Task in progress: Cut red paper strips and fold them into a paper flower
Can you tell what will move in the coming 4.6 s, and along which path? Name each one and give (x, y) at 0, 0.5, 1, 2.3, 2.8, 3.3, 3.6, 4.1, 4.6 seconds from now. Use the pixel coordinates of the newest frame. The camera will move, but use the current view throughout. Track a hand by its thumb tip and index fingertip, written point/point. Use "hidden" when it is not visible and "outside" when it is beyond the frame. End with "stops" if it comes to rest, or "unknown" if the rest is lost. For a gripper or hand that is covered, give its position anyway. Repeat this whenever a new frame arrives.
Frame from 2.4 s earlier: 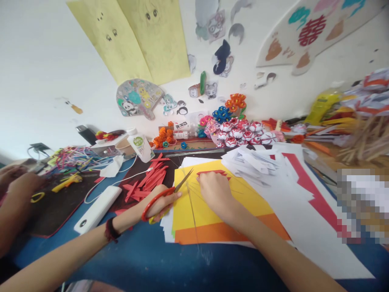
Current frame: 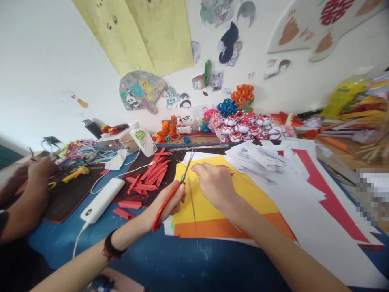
red and yellow handled scissors: (178, 185) (182, 183) (186, 181) (179, 169) (173, 168) (175, 168) (174, 168) (177, 170) (181, 171)
right hand: (202, 173)/(196, 175) (205, 172)/(200, 173) (209, 173)/(204, 175) (214, 170)/(211, 172) (209, 170)/(210, 172) (207, 170)/(209, 174) (206, 169)/(209, 173) (213, 156)/(206, 160) (207, 151)/(202, 156)

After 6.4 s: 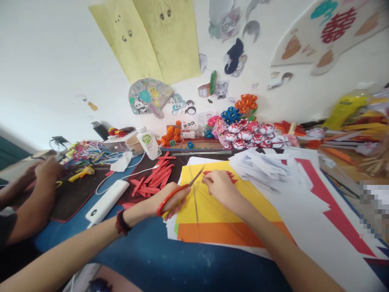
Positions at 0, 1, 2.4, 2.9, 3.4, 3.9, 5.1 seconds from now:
red and yellow handled scissors: (182, 189) (179, 171) (176, 171) (177, 173) (178, 172) (174, 169) (166, 170)
left hand: (196, 192)/(182, 208) (189, 169)/(184, 180) (183, 170)/(181, 179) (184, 172)/(182, 181) (185, 172)/(180, 183) (179, 167)/(180, 178) (167, 167)/(179, 174)
right hand: (205, 179)/(207, 189) (209, 178)/(208, 186) (254, 135)/(255, 135) (255, 134)/(256, 136) (256, 133)/(257, 134) (211, 154)/(212, 155) (207, 193)/(209, 197)

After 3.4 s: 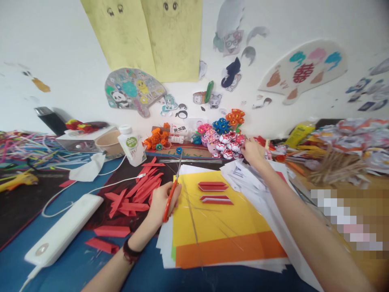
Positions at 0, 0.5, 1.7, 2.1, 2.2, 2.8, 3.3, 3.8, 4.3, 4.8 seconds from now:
red and yellow handled scissors: (174, 185) (169, 183) (166, 187) (166, 182) (167, 184) (186, 196) (191, 201) (192, 201) (185, 204) (181, 209)
thin metal wire: hidden hidden hidden (199, 188) (198, 191) (216, 181) (216, 183) (216, 184) hidden hidden
left hand: (182, 186)/(176, 198) (177, 181)/(176, 192) (171, 185)/(179, 190) (175, 185)/(169, 188) (176, 185)/(170, 188) (192, 206)/(185, 201) (196, 208)/(183, 209) (197, 210)/(184, 212) (196, 205)/(183, 221) (194, 216)/(178, 235)
right hand: (244, 146)/(244, 147) (208, 166)/(208, 167) (206, 209)/(207, 212) (209, 194)/(210, 199) (206, 195)/(210, 198) (226, 184)/(221, 185) (222, 188)/(218, 188) (223, 187)/(218, 188) (222, 186)/(219, 174) (212, 195)/(207, 197)

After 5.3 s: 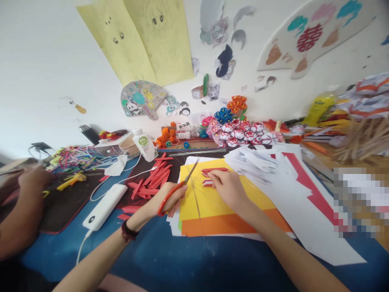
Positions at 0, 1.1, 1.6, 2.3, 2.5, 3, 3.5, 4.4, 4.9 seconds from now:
red and yellow handled scissors: (181, 185) (180, 184) (180, 184) (183, 189) (186, 191) (176, 193) (187, 200) (193, 202) (193, 202)
thin metal wire: hidden hidden hidden (202, 182) (203, 183) (203, 177) (202, 172) (206, 179) (206, 179)
left hand: (191, 187)/(183, 203) (187, 185)/(184, 201) (188, 186)/(181, 200) (192, 192)/(183, 200) (194, 196)/(183, 202) (186, 206)/(186, 193) (193, 211)/(187, 198) (199, 208)/(194, 207) (199, 208)/(197, 204)
right hand: (210, 173)/(206, 180) (210, 172)/(205, 179) (210, 172)/(205, 179) (217, 172)/(213, 176) (215, 172)/(210, 174) (216, 168)/(208, 168) (212, 174)/(207, 173) (209, 178)/(205, 183) (208, 179)/(205, 184)

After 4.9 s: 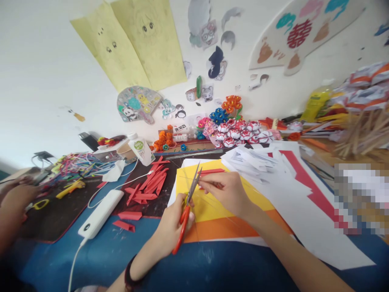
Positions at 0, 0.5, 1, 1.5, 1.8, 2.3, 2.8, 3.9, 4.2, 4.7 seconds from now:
red and yellow handled scissors: (187, 206) (188, 205) (187, 200) (185, 199) (179, 194) (181, 194) (184, 195) stops
left hand: (192, 213)/(191, 208) (194, 209)/(191, 208) (194, 201)/(189, 206) (193, 201)/(185, 209) (190, 196)/(183, 212) (193, 194)/(181, 208) (195, 198)/(182, 208) (194, 200)/(183, 209) (193, 202)/(183, 209) (194, 204)/(182, 210)
right hand: (200, 182)/(197, 187) (200, 182)/(198, 188) (201, 182)/(199, 170) (199, 179)/(198, 184) (197, 179)/(199, 189) (199, 178)/(201, 187) (203, 176)/(203, 185) (208, 174)/(203, 179) (208, 174)/(203, 179) (209, 173)/(203, 174)

